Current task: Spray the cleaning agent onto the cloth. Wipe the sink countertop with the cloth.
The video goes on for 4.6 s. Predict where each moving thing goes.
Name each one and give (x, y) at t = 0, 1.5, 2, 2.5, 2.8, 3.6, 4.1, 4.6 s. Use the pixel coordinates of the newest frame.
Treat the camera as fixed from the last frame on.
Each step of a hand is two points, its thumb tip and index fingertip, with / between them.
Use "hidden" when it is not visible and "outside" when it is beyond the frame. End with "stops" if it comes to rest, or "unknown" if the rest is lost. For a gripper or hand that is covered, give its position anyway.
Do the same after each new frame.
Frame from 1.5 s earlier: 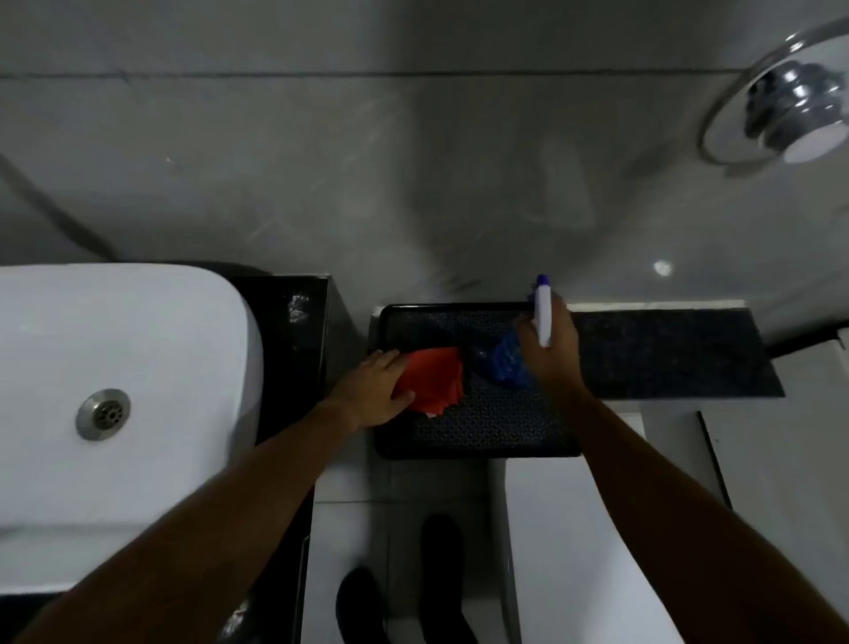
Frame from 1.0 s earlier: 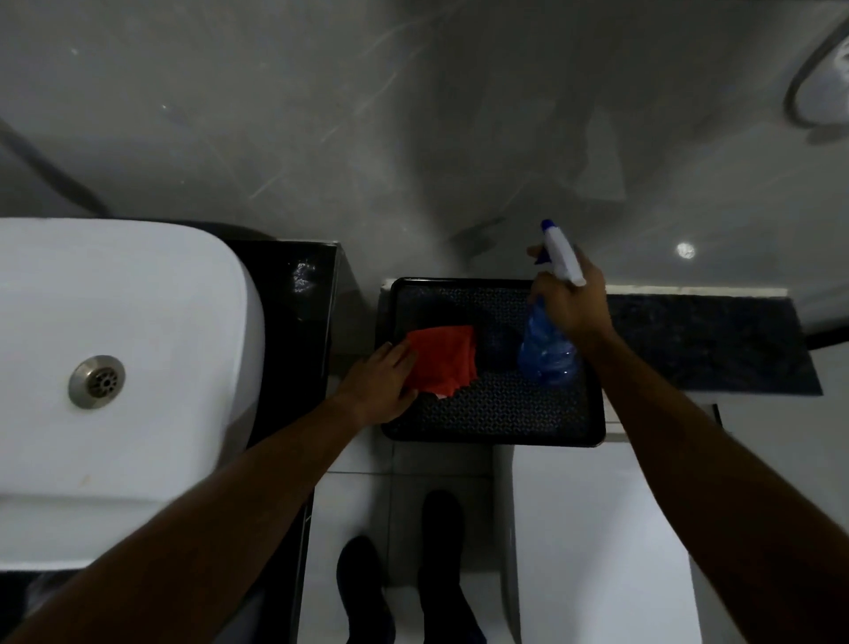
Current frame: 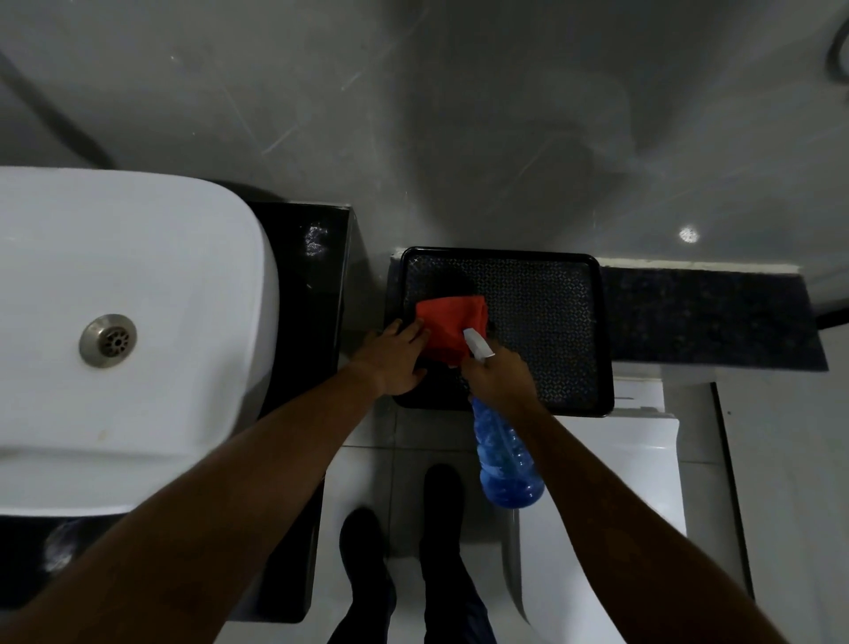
red cloth: (450, 327) (450, 327) (458, 331) (443, 310) (387, 218) (280, 195) (323, 223) (312, 274)
blue spray bottle: (500, 440) (544, 314) (552, 309) stops
left hand: (426, 371)/(427, 327) (444, 342)/(438, 305) (445, 331)/(431, 299) (436, 302)/(444, 278) (308, 165)/(317, 140) (242, 189)/(216, 147) (240, 187)/(212, 146) (262, 281)/(242, 224)
right hand: (466, 360)/(468, 359) (551, 283)/(558, 263) (540, 299)/(599, 269) (466, 296)/(460, 290) (387, 232)/(397, 206) (277, 263)/(245, 220) (322, 258)/(313, 220) (299, 328)/(277, 285)

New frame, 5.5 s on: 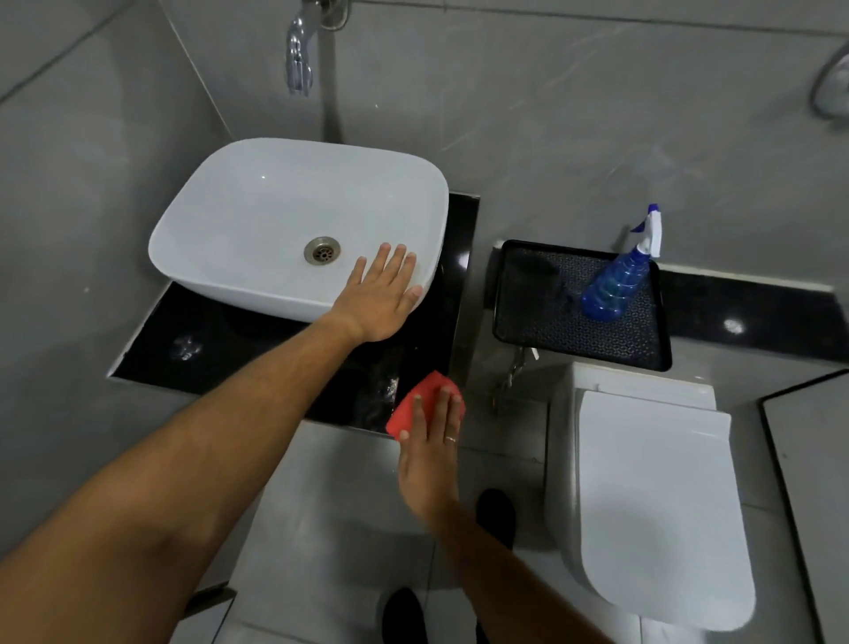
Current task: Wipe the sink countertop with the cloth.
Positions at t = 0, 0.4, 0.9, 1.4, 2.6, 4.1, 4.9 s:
red cloth: (426, 402) (451, 308) (472, 202) (448, 295) (401, 347) (377, 353) (385, 399)
left hand: (414, 287)/(408, 254) (429, 282)/(426, 246) (428, 274)/(423, 240) (429, 270)/(423, 239) (368, 270)/(371, 242) (390, 373)/(381, 337) (404, 417)/(405, 387)
right hand: (402, 437)/(416, 399) (438, 324)/(458, 295) (446, 225)/(447, 201) (424, 329)/(421, 296) (376, 378)/(379, 346) (384, 262)/(386, 253) (357, 265)/(365, 251)

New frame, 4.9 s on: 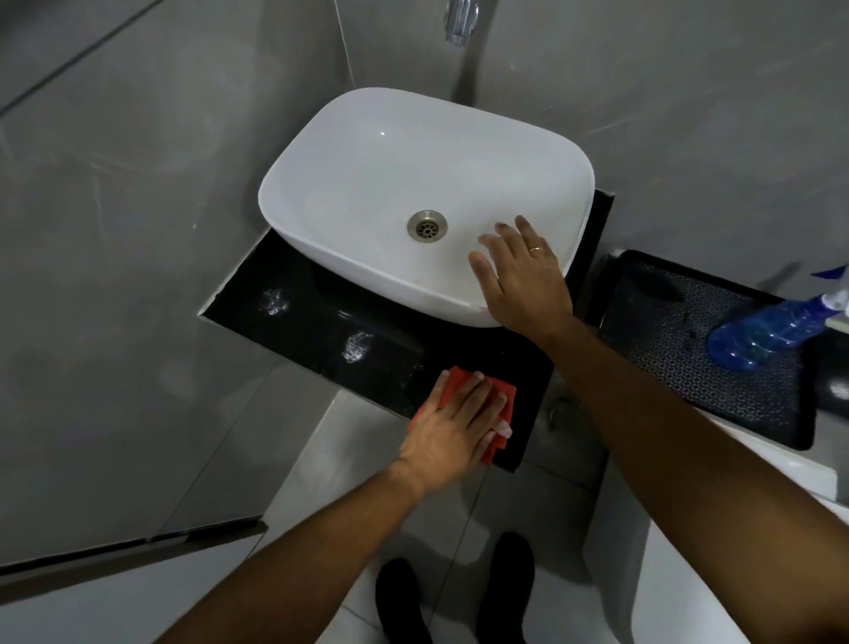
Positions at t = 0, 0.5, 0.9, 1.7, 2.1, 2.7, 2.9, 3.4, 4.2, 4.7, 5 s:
red cloth: (470, 406) (374, 347) (315, 319) (282, 255) (286, 249) (300, 273) (323, 299) (426, 348) (407, 373) (254, 303) (284, 254)
left hand: (488, 433)/(493, 398) (379, 363)/(387, 334) (320, 329)/(326, 304) (293, 255)/(294, 230) (296, 256)/(299, 225) (314, 280)/(306, 255) (340, 300)/(327, 275) (459, 352)/(440, 317) (416, 401)/(420, 363) (264, 316)/(260, 288) (295, 257)/(291, 230)
right hand: (479, 256)/(486, 240) (419, 261)/(438, 229) (337, 252)/(354, 215) (284, 247)/(300, 200) (285, 235)/(303, 193) (385, 208)/(390, 183) (426, 234)/(428, 202) (469, 240)/(478, 212) (395, 255)/(412, 217) (323, 253)/(346, 204) (328, 255)/(350, 209)

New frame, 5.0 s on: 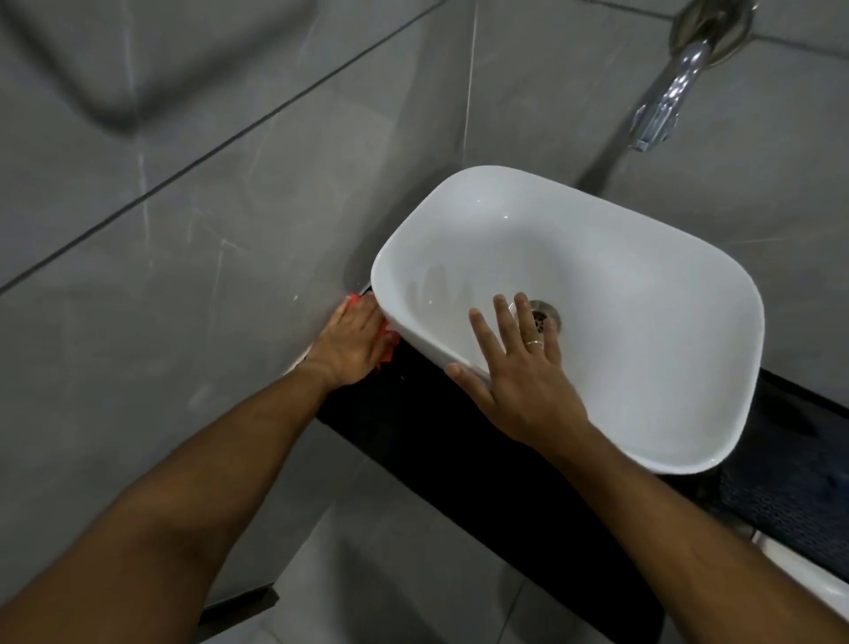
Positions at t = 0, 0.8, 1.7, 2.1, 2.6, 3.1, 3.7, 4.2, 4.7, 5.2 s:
red cloth: (375, 329) (428, 425) (436, 405) (601, 490) (531, 517) (621, 586) (472, 479) (421, 433) (307, 386) (344, 414)
left hand: (388, 335)/(385, 303) (455, 442)/(452, 398) (497, 314)/(495, 272) (506, 321)/(500, 282) (506, 320)/(502, 282) (508, 323)/(506, 285) (466, 294)/(470, 255) (357, 253)/(366, 226) (324, 266)/(337, 237) (367, 285)/(380, 254)
right hand: (455, 362)/(477, 306) (458, 368)/(470, 310) (407, 426)/(415, 381) (573, 515)/(580, 476) (471, 559)/(493, 505) outside/(571, 575) (464, 532)/(451, 473) (387, 482)/(408, 419) (306, 438)/(284, 396) (331, 470)/(315, 432)

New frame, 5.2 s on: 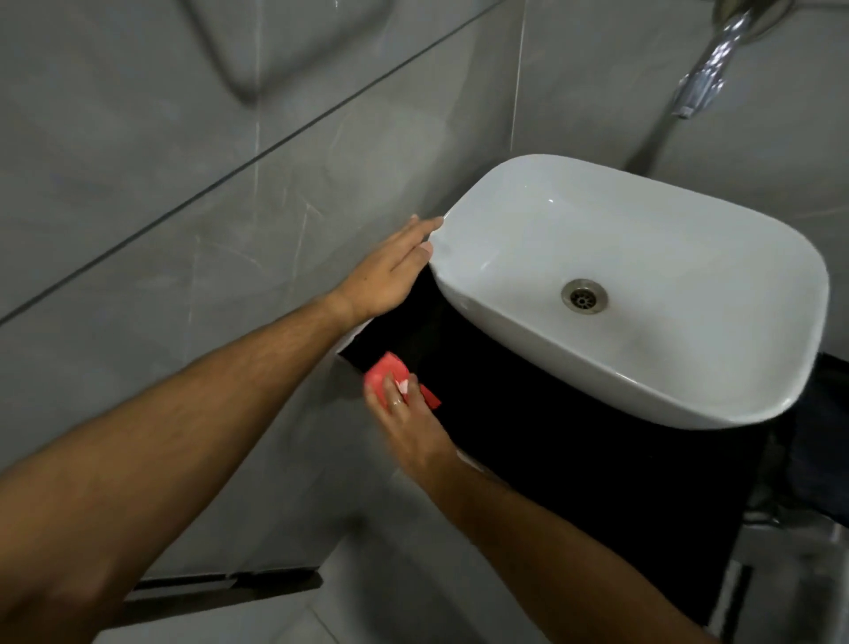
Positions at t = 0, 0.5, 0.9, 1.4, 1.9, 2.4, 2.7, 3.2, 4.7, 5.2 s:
red cloth: (397, 380) (618, 545) outside (697, 520) (462, 400) (410, 337) (376, 338) (399, 360) outside (685, 498)
left hand: (424, 247)/(436, 223) (579, 271)/(591, 240) (766, 437)/(782, 406) (666, 490)/(650, 490) (437, 400)/(435, 382) (336, 392)/(351, 368) (307, 392)/(325, 357) (342, 357)/(354, 313) outside (817, 349)/(817, 311)
right hand: (384, 430)/(370, 395) (633, 639)/(603, 576) outside/(813, 597) (718, 469)/(680, 488) (475, 416)/(496, 350) (379, 390)/(392, 338) (367, 390)/(353, 354) (391, 412)/(368, 386) outside (711, 573)/(668, 520)

